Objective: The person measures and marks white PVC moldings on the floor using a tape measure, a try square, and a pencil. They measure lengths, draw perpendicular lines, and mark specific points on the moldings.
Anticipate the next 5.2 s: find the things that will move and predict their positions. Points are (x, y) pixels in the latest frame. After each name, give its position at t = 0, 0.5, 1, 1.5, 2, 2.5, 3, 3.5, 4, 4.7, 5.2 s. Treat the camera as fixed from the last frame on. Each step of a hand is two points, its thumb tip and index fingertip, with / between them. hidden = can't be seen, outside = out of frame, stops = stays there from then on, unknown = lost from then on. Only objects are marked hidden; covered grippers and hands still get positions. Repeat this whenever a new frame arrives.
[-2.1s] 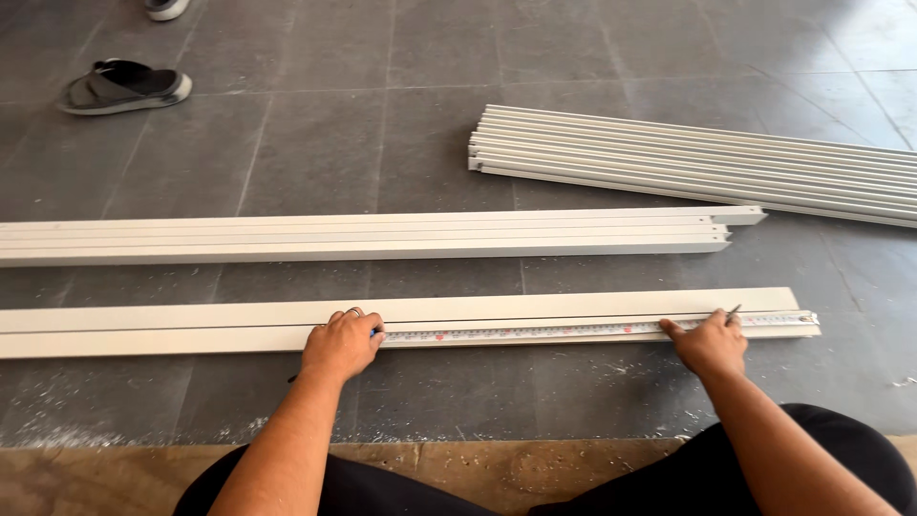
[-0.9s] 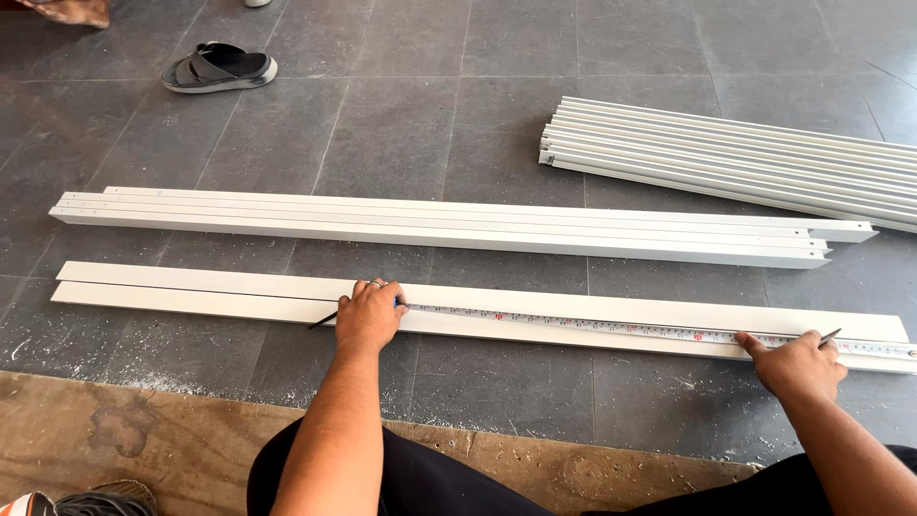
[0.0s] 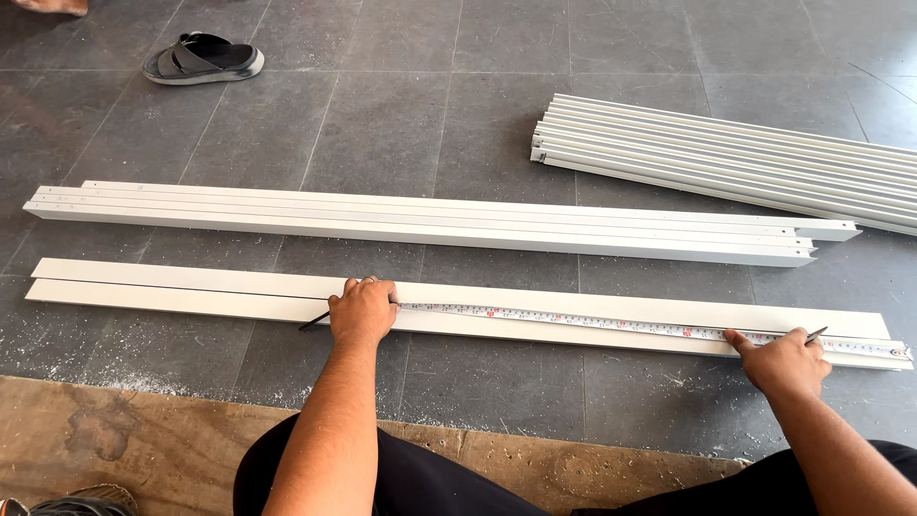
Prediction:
blue and silver tape measure: (397, 302) (394, 304) (458, 354) (513, 359) (709, 262) (874, 229) stops
dark pencil: (814, 335) (822, 331) (694, 331) (553, 331) (684, 309) (773, 314) (861, 318) outside hidden hidden (585, 290)
dark metal try square: hidden hidden hidden hidden hidden hidden hidden hidden outside (716, 293) (519, 291)
pair of white PVC moldings: (456, 308) (456, 308) (456, 308) (456, 308) (479, 304) (480, 295) (493, 292) (493, 302) (608, 320) (541, 296) (541, 296)
left hand: (398, 309)/(392, 308) (401, 312)/(399, 308) (467, 341)/(458, 347) (513, 322)/(501, 327) (518, 340)/(499, 279) (492, 333)/(487, 280) (483, 333)/(486, 282) (483, 340)/(485, 285) (616, 367)/(618, 305) (629, 371)/(626, 301) (508, 340)/(493, 335)
right hand: (725, 335)/(805, 337) (735, 331)/(813, 333) (707, 300)/(703, 294) (524, 356)/(535, 330) (681, 272)/(713, 261) (870, 286)/(888, 284) (836, 324)/(838, 317) (881, 346)/(882, 343) (863, 494)/(892, 498) (718, 242)/(726, 233) (563, 297)/(573, 274)

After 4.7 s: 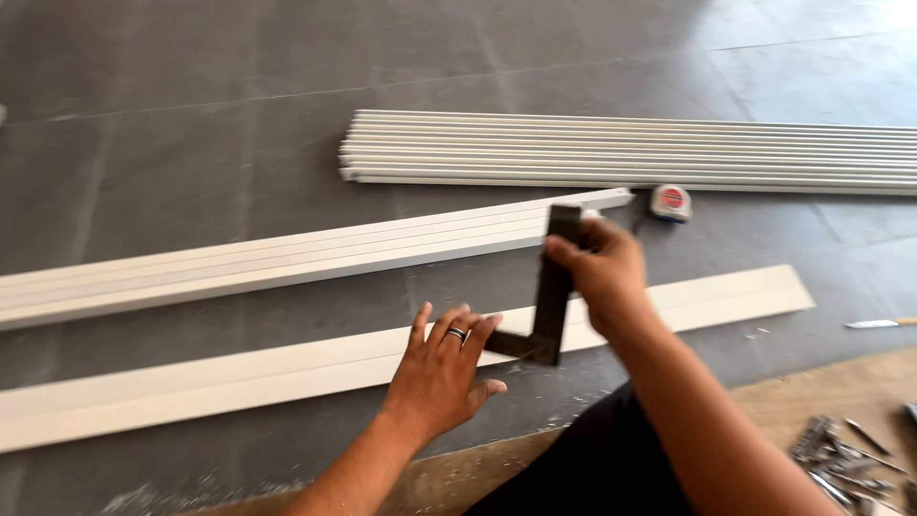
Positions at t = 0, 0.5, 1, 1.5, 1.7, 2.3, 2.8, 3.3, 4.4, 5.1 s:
dark pencil: hidden (447, 310) (448, 311) (444, 310) (443, 311) (449, 311) (454, 311) (429, 347) (425, 348) (422, 364)
dark metal try square: (550, 298) (373, 328) (378, 347) (387, 350) (385, 344) (390, 344) stops
left hand: (497, 387)/(482, 317) (374, 383)/(359, 379) (385, 409)/(360, 375) (377, 414)/(367, 383) (380, 408)/(385, 356) unknown
right hand: (551, 243)/(558, 233) (424, 323)/(434, 295) (456, 371)/(442, 313) stops

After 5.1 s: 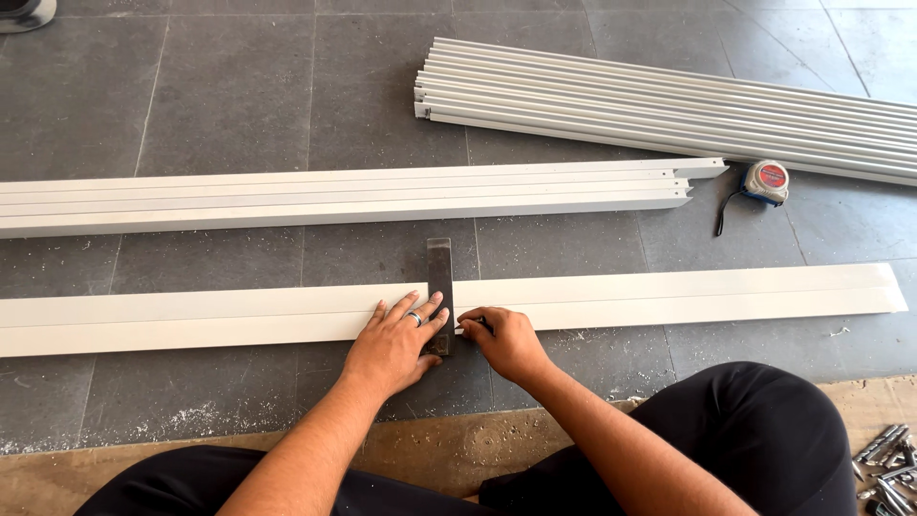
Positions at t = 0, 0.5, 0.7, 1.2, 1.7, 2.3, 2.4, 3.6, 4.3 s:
blue and silver tape measure: (765, 182) (765, 182) (765, 182) (765, 182) (765, 182) (765, 182) (765, 182) (758, 167) (568, 230)
dark pencil: (467, 324) (476, 307) (474, 286) (468, 286) (469, 295) (540, 262) (557, 257) (795, 167) (542, 230)
dark metal try square: (441, 300) (439, 302) (439, 299) (442, 300) (441, 300) (443, 294) (437, 290) (480, 246) (485, 229)
left hand: (437, 366)/(445, 314) (434, 365)/(443, 314) (436, 366)/(443, 314) (436, 367)/(445, 315) (437, 367)/(445, 315) (429, 351)/(445, 313) (423, 350)/(444, 316) (429, 262)/(455, 248) (568, 285)/(524, 254)
right hand: (468, 321)/(465, 316) (473, 312)/(469, 308) (472, 282)/(465, 279) (464, 285)/(464, 283) (464, 289)/(462, 286) (534, 263)/(525, 253) (550, 257)/(539, 247) (726, 179)/(784, 168) (553, 225)/(529, 254)

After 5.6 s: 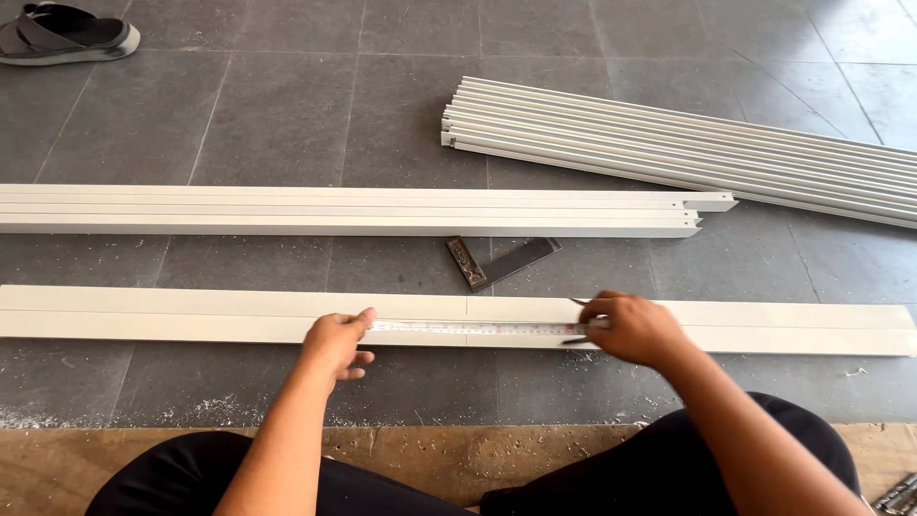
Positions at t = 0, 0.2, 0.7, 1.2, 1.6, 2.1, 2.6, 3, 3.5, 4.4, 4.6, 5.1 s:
blue and silver tape measure: (599, 330) (588, 331) (554, 323) (550, 325) (550, 326) (550, 326) (551, 326) (552, 326) (545, 327) (589, 324) stops
dark pencil: (579, 301) (577, 311) (551, 308) (544, 312) (542, 313) (543, 311) (543, 309) (543, 310) (521, 303) (480, 295) (517, 288) (520, 310)
left hand: (378, 313)/(371, 327) (373, 317)/(350, 325) (492, 385)/(481, 332) (493, 384)/(465, 332) (494, 382)/(464, 332) (494, 383)/(465, 332) (494, 383)/(466, 332) (493, 384)/(465, 332) (494, 390)/(466, 331) (494, 390)/(468, 329) stops
right hand: (581, 330)/(583, 327) (575, 333)/(587, 332) (549, 328)/(558, 328) (546, 332)/(554, 333) (546, 332)/(555, 333) (547, 333)/(555, 332) (547, 331)/(555, 331) (544, 332)/(553, 332) (529, 328)/(524, 317) (475, 297)/(472, 283) (514, 287)/(507, 283) (520, 312)/(514, 309)

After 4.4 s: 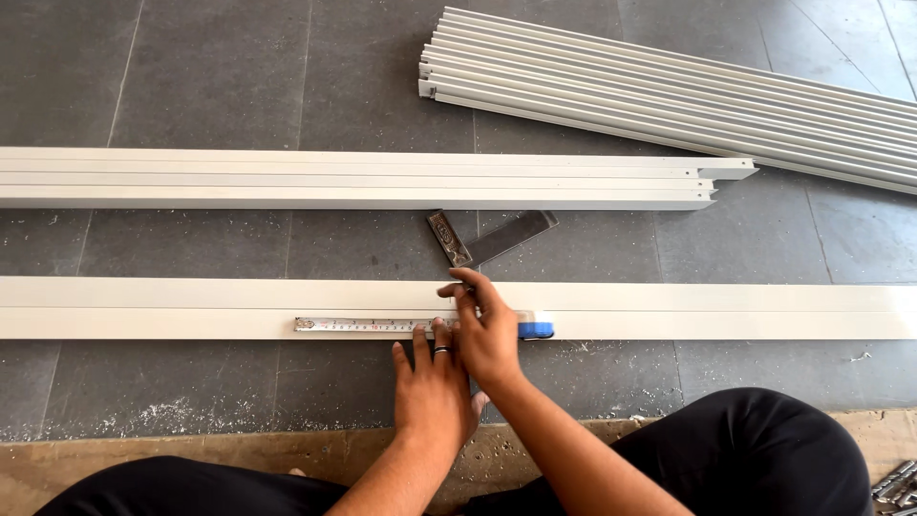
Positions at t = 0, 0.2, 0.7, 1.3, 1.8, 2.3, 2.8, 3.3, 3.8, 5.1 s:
dark pencil: (466, 290) (509, 279) (511, 302) (506, 306) (508, 307) (507, 313) (505, 315) (505, 316) (503, 316) (478, 307)
right hand: (460, 292)/(456, 274) (506, 279)/(498, 273) (512, 305)/(505, 301) (506, 311)/(498, 304) (506, 311)/(498, 304) (504, 316)/(497, 311) (501, 320)/(495, 313) (500, 319)/(496, 313) (499, 320)/(496, 312) (478, 309)/(469, 304)

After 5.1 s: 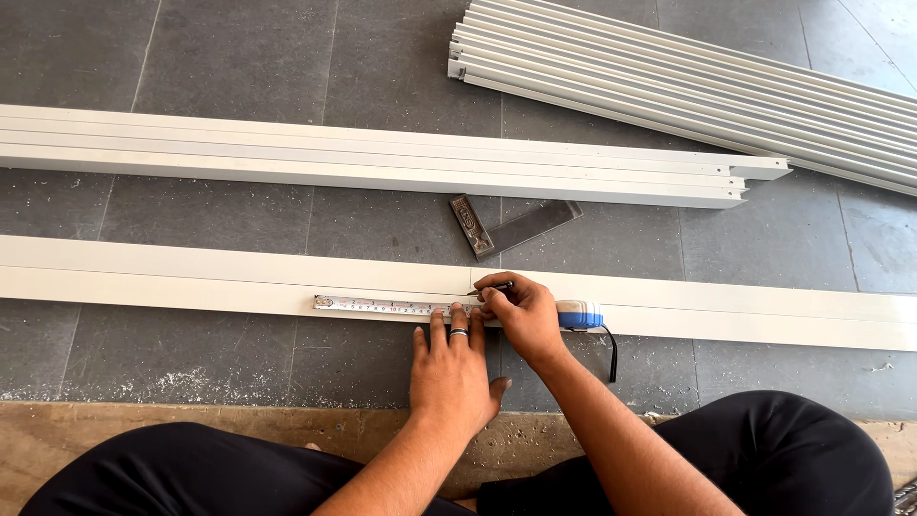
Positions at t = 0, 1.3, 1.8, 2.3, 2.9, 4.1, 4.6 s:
blue and silver tape measure: (579, 315) (579, 315) (579, 315) (579, 315) (579, 315) (579, 315) (616, 380)
dark pencil: (489, 290) (467, 295) (464, 297) (463, 297) (463, 297) (553, 249) (571, 286)
left hand: (502, 384)/(469, 311) (439, 361)/(409, 305) (442, 363)/(411, 303) unknown
right hand: (488, 291)/(479, 286) (463, 300)/(460, 290) (458, 304)/(457, 293) (458, 305)/(457, 293) (459, 303)/(458, 292) (547, 256)/(537, 246) (577, 331)/(562, 302)

